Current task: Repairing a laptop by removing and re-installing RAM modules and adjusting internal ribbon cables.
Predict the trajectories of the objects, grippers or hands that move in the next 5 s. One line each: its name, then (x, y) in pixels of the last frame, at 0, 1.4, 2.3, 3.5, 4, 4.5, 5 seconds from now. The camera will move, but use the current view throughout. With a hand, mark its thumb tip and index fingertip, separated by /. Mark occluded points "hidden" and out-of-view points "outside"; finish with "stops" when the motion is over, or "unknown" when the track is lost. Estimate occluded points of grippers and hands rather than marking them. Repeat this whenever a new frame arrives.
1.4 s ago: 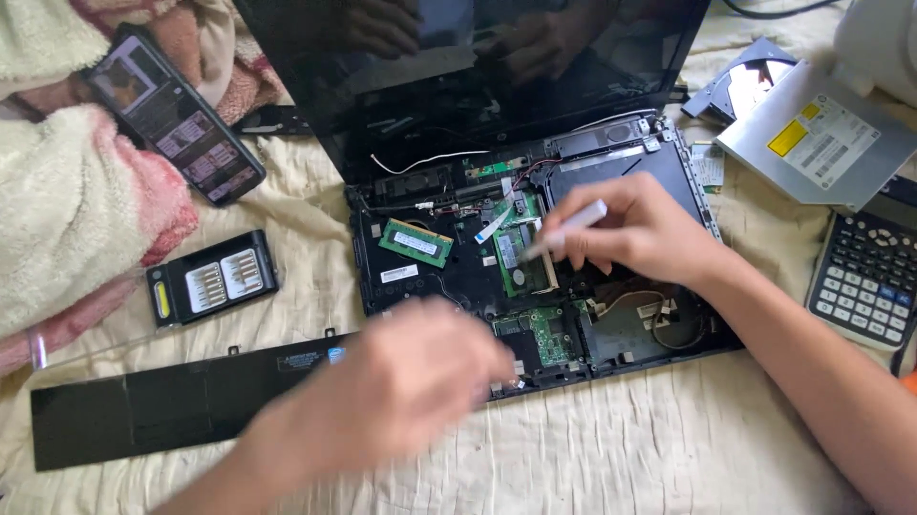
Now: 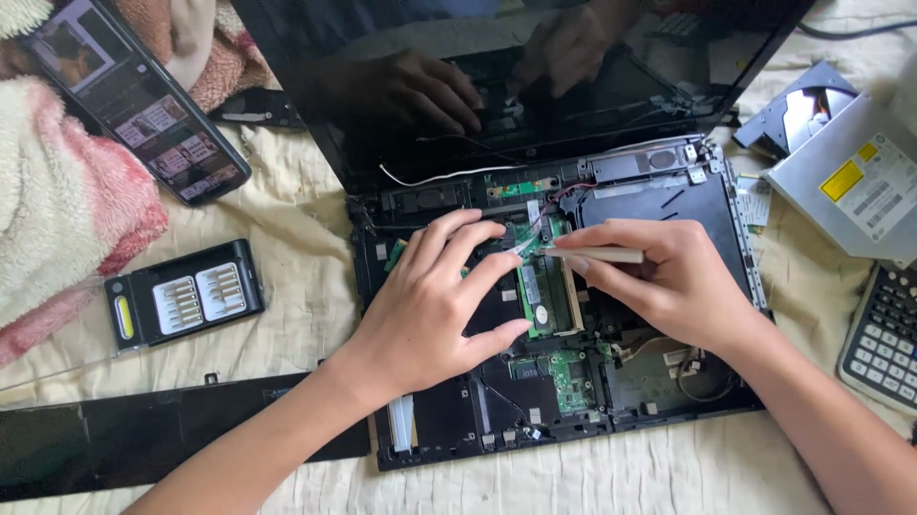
silver precision screwdriver: (592, 253) (598, 256) (599, 256) (600, 253) (595, 253) (598, 252) (612, 245)
green RAM module with oval sticker: (537, 296) (542, 305) (542, 306) (384, 390) (446, 260) (483, 263) (550, 298)
left hand: (525, 323)/(513, 260) (549, 335)/(519, 249) (547, 336)/(519, 252) (287, 442)/(429, 323) (450, 263)/(472, 194) (492, 247)/(509, 206) (545, 299)/(545, 235)
right hand: (578, 261)/(556, 250) (582, 266)/(563, 254) (582, 267)/(562, 253) (578, 264)/(558, 253) (576, 264)/(554, 255) (582, 261)/(563, 244) (594, 248)/(579, 238)

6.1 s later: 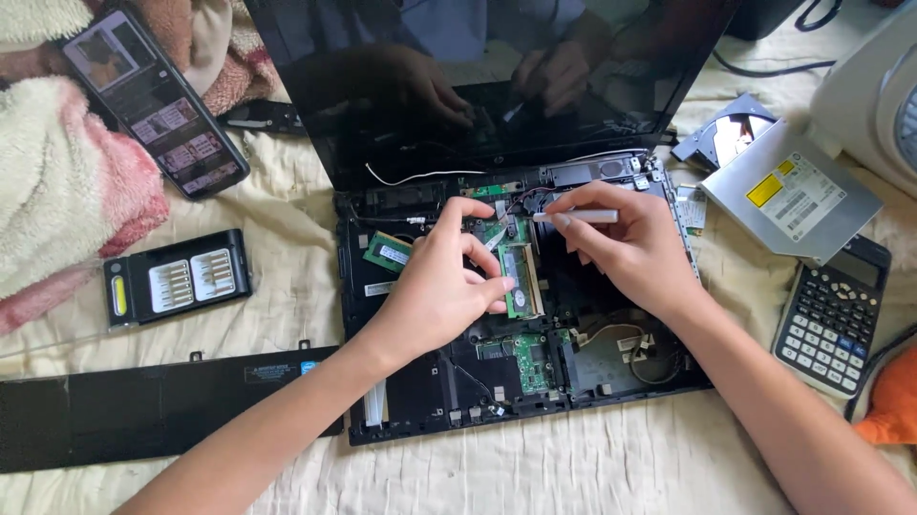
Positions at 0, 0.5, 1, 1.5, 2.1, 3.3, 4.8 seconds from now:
silver precision screwdriver: (577, 216) (575, 217) (572, 219) (575, 219) (577, 214) (575, 220) (561, 242)
left hand: (506, 284)/(490, 215) (512, 282)/(505, 249) (512, 281)/(504, 270) (512, 277)/(510, 266) (517, 324)/(507, 289) (507, 287)/(501, 277) (502, 287)/(502, 268)
right hand: (556, 214)/(545, 205) (553, 216)/(543, 207) (548, 217)/(539, 208) (553, 221)/(546, 214) (556, 218)/(553, 210) (555, 223)/(553, 215) (543, 242)/(538, 236)

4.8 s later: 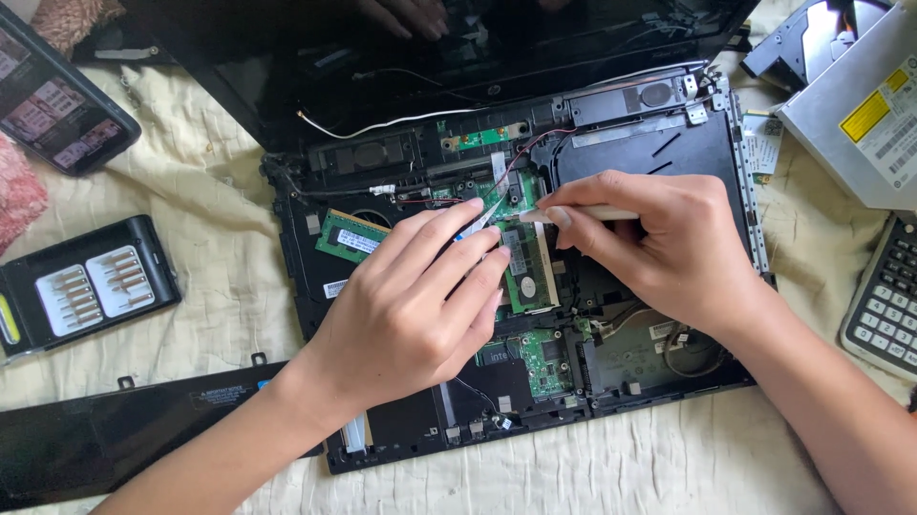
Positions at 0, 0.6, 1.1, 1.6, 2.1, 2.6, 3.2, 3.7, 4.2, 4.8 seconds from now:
silver precision screwdriver: (582, 213) (582, 280) (589, 278) (598, 260) (598, 250) (599, 251) (607, 223) stops
green RAM module with oval sticker: (523, 267) (522, 266) (521, 269) (524, 271) (520, 269) (520, 269) (521, 271) (515, 272) (516, 269) (501, 260)
left hand: (502, 283)/(501, 255) (498, 281)/(500, 250) (499, 279)/(502, 250) (518, 319)/(518, 239) (524, 315)/(513, 232) (524, 313)/(490, 259) (522, 315)/(498, 254) (522, 317)/(490, 264) (521, 325)/(475, 245) (511, 309)/(478, 248)
right hand: (557, 215)/(549, 205) (556, 277)/(560, 288) (564, 279)/(564, 296) (574, 263)/(575, 276) (574, 257)/(571, 268) (573, 252)/(574, 265) (585, 216)/(586, 233) (581, 221)/(581, 237) (580, 218)/(581, 234) (586, 209)/(586, 222)

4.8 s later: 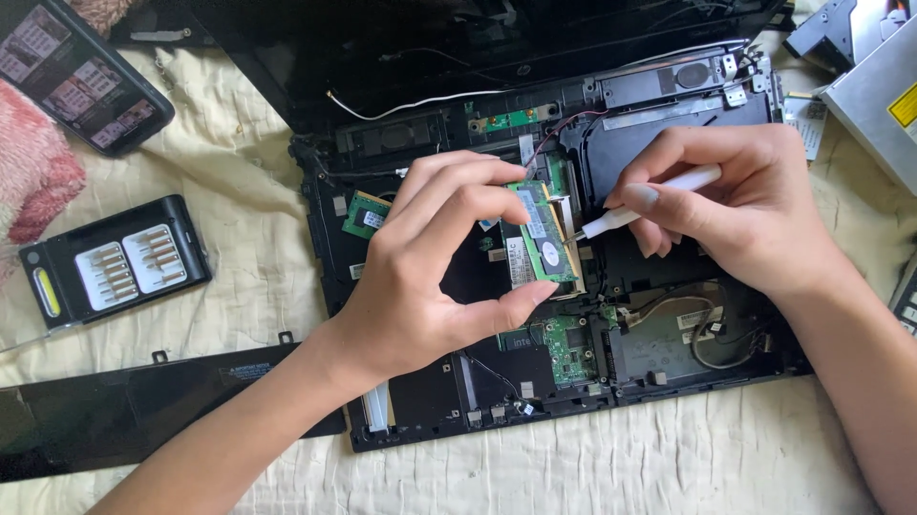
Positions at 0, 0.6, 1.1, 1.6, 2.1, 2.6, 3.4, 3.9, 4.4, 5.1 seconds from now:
silver precision screwdriver: (645, 202) (650, 200) (644, 201) (639, 208) (638, 210) (639, 210) (636, 212) (635, 215) (658, 190) (804, 43)
green RAM module with oval sticker: (542, 235) (534, 253) stops
green RAM module with white label: (368, 217) (368, 217) (368, 217) (368, 217) (368, 217) (368, 217) (368, 217) (368, 217) (399, 225) (396, 211)
left hand: (550, 285)/(517, 223) (538, 299)/(509, 257) (537, 307)/(503, 250) (539, 314)/(505, 254) (532, 321)/(515, 248) (515, 329)/(511, 268) (520, 310)/(518, 259) (511, 304)/(519, 254) (390, 254)/(385, 202) (398, 235)/(390, 206)
right hand: (625, 188)/(624, 203) (626, 186)/(626, 203) (625, 190)/(623, 205) (617, 195)/(618, 211) (615, 199)/(616, 216) (615, 202)/(615, 215) (612, 202)/(617, 218) (613, 204)/(613, 220) (651, 164)/(642, 178) (828, 30)/(837, 23)

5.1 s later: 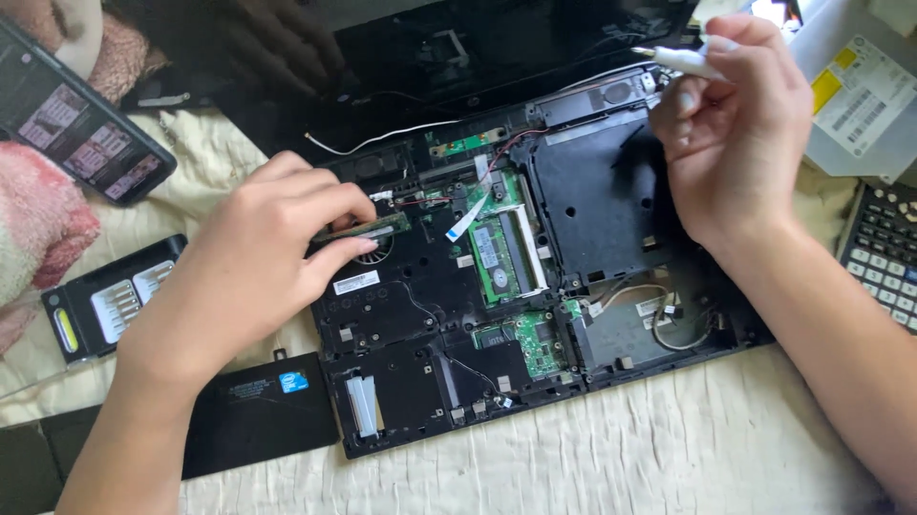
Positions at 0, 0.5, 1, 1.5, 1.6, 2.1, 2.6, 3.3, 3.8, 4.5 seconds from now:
silver precision screwdriver: (693, 63) (657, 77) (650, 92) (649, 97) (648, 102) (645, 104) (642, 106) (636, 109) (632, 110) (628, 115)
green RAM module with white label: (365, 230) (410, 232) (444, 247) (493, 289) (499, 303) (529, 313) (471, 266) (469, 303) (426, 230) (490, 263)
left hand: (373, 253)/(364, 229) (412, 257)/(408, 217) (435, 252)/(453, 217) (478, 306)/(462, 317) (498, 318)/(470, 350) (501, 328)/(493, 314) (456, 252)/(452, 255) (474, 290)/(477, 243) (429, 230)/(420, 151) (486, 259)/(481, 203)
right hand: (709, 52)/(715, 46) (682, 64)/(680, 51) (659, 76)/(659, 59) (651, 77)/(650, 77) (651, 79)/(646, 79) (644, 82)/(639, 84) (640, 85)/(638, 86) (635, 88)/(633, 88) (631, 88)/(632, 90) (622, 91)/(626, 96)

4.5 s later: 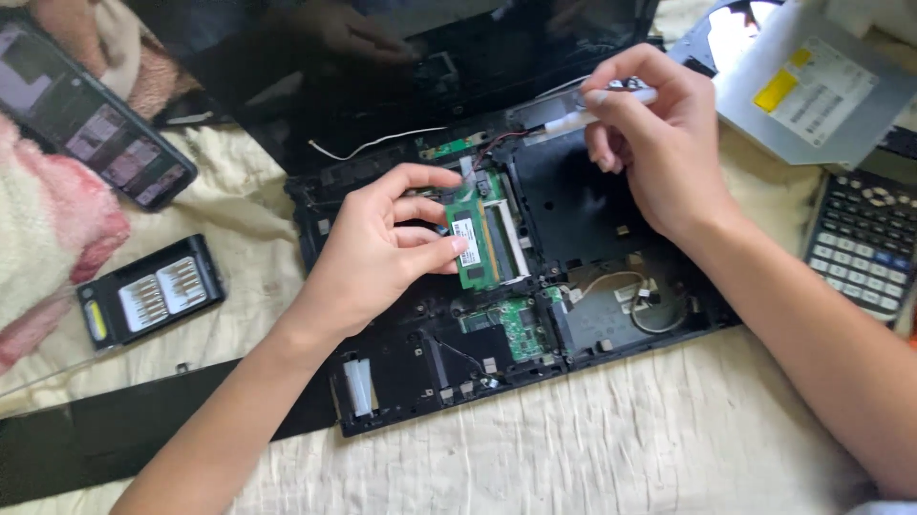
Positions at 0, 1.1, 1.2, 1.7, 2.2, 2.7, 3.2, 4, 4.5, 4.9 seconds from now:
silver precision screwdriver: (593, 114) (589, 119) (588, 118) (589, 120) (588, 122) (588, 122) (586, 128) (589, 136) stops
green RAM module with white label: (470, 245) (495, 242) (495, 242) (493, 242) (495, 243) (493, 244) stops
left hand: (469, 245)/(465, 196) (487, 237)/(468, 188) (485, 238)/(468, 190) (483, 236)/(461, 192) (487, 239)/(466, 206) (485, 245)/(460, 226) (481, 253)/(456, 252) (507, 258)/(447, 226) (508, 259)/(452, 234) (507, 258)/(454, 238)
right hand: (586, 94)/(589, 97) (583, 100)/(580, 103) (583, 99)/(581, 104) (581, 100)/(582, 101) (579, 102)/(579, 102) (577, 104)/(581, 103) (573, 111)/(579, 110) (574, 117)/(579, 118) stops

